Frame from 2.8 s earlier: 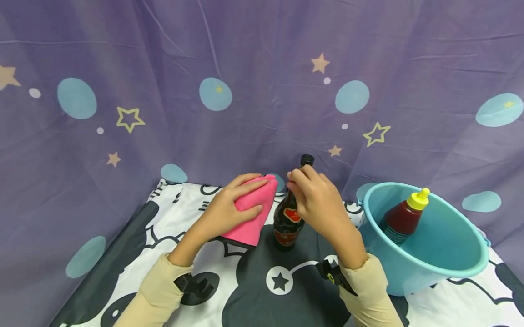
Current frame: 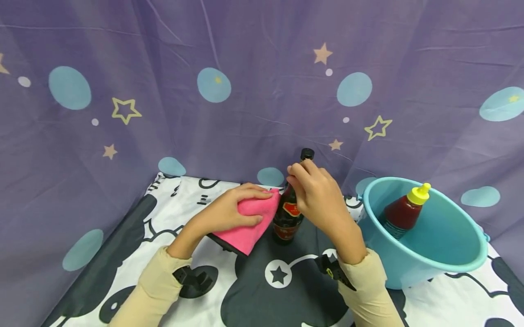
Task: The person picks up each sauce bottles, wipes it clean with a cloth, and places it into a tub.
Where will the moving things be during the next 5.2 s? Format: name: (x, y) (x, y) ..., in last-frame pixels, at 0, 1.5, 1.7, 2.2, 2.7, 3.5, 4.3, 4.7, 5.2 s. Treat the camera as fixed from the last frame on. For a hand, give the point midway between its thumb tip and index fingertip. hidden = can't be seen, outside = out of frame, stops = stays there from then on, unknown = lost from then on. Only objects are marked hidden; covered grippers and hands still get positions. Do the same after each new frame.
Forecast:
pink cleaning cloth: (248, 222) (247, 222) (246, 222) (247, 222) (247, 222) (249, 223) (249, 229) (249, 230) (249, 235)
left hand: (261, 209) (260, 209) (259, 209) (259, 209) (259, 209) (260, 208) (261, 214) (262, 218) (262, 223)

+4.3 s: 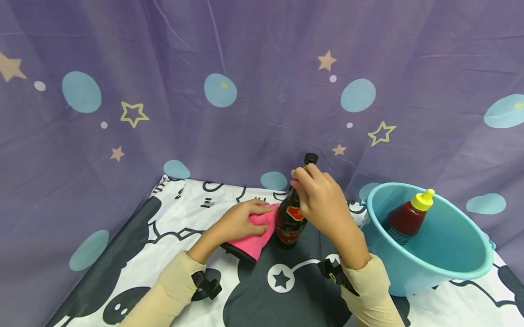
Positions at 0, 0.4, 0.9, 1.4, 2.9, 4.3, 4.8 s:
pink cleaning cloth: (252, 232) (252, 233) (253, 238) (253, 240) (244, 212) (245, 212) (251, 213)
left hand: (264, 217) (265, 221) (265, 226) (266, 228) (254, 194) (254, 195) (261, 197)

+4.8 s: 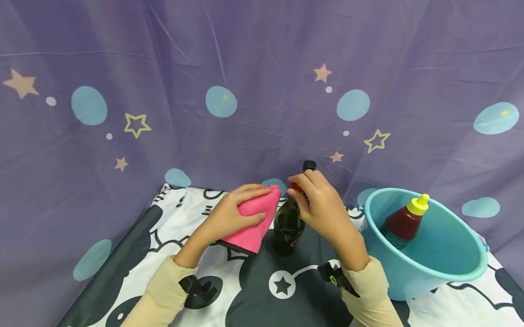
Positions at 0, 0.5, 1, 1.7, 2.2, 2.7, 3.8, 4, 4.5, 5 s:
pink cleaning cloth: (252, 219) (262, 219) (263, 221) (258, 225) (255, 228) (254, 233) (251, 235) (249, 228) (255, 211) (263, 219)
left hand: (262, 203) (270, 202) (273, 204) (268, 210) (265, 215) (263, 219) (260, 223) (258, 216) (262, 196) (272, 205)

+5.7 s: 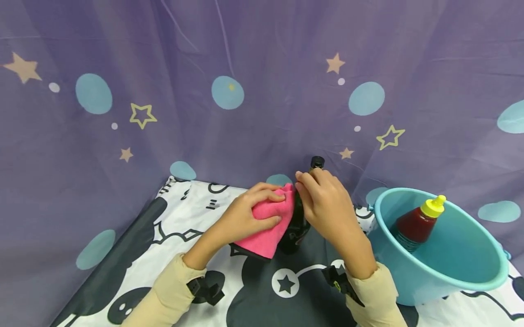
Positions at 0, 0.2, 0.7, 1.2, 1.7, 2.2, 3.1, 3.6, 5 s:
left hand: (277, 209) (277, 211) (275, 213) (272, 216) (272, 214) (270, 214) stops

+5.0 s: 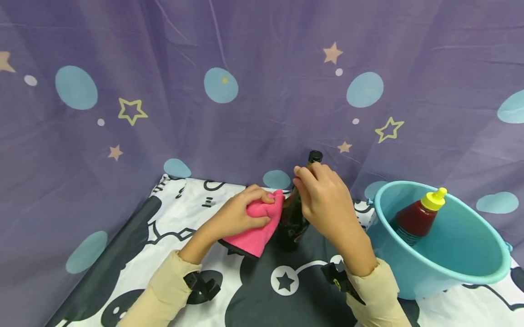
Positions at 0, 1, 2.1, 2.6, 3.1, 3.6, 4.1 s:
pink cleaning cloth: (256, 223) (255, 232) (253, 232) (247, 207) (264, 212) (269, 213) (270, 215)
left hand: (265, 214) (264, 221) (265, 219) (259, 192) (273, 194) (279, 196) (279, 197)

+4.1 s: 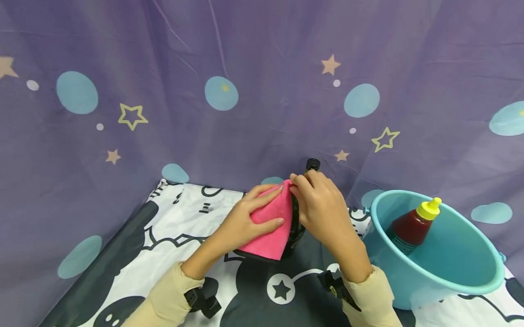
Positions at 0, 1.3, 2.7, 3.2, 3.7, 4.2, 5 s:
pink cleaning cloth: (268, 222) (263, 224) (255, 228) (255, 229) (254, 230) (252, 237) (253, 250)
left hand: (277, 203) (274, 206) (265, 211) (266, 213) (266, 215) (264, 222) (262, 238)

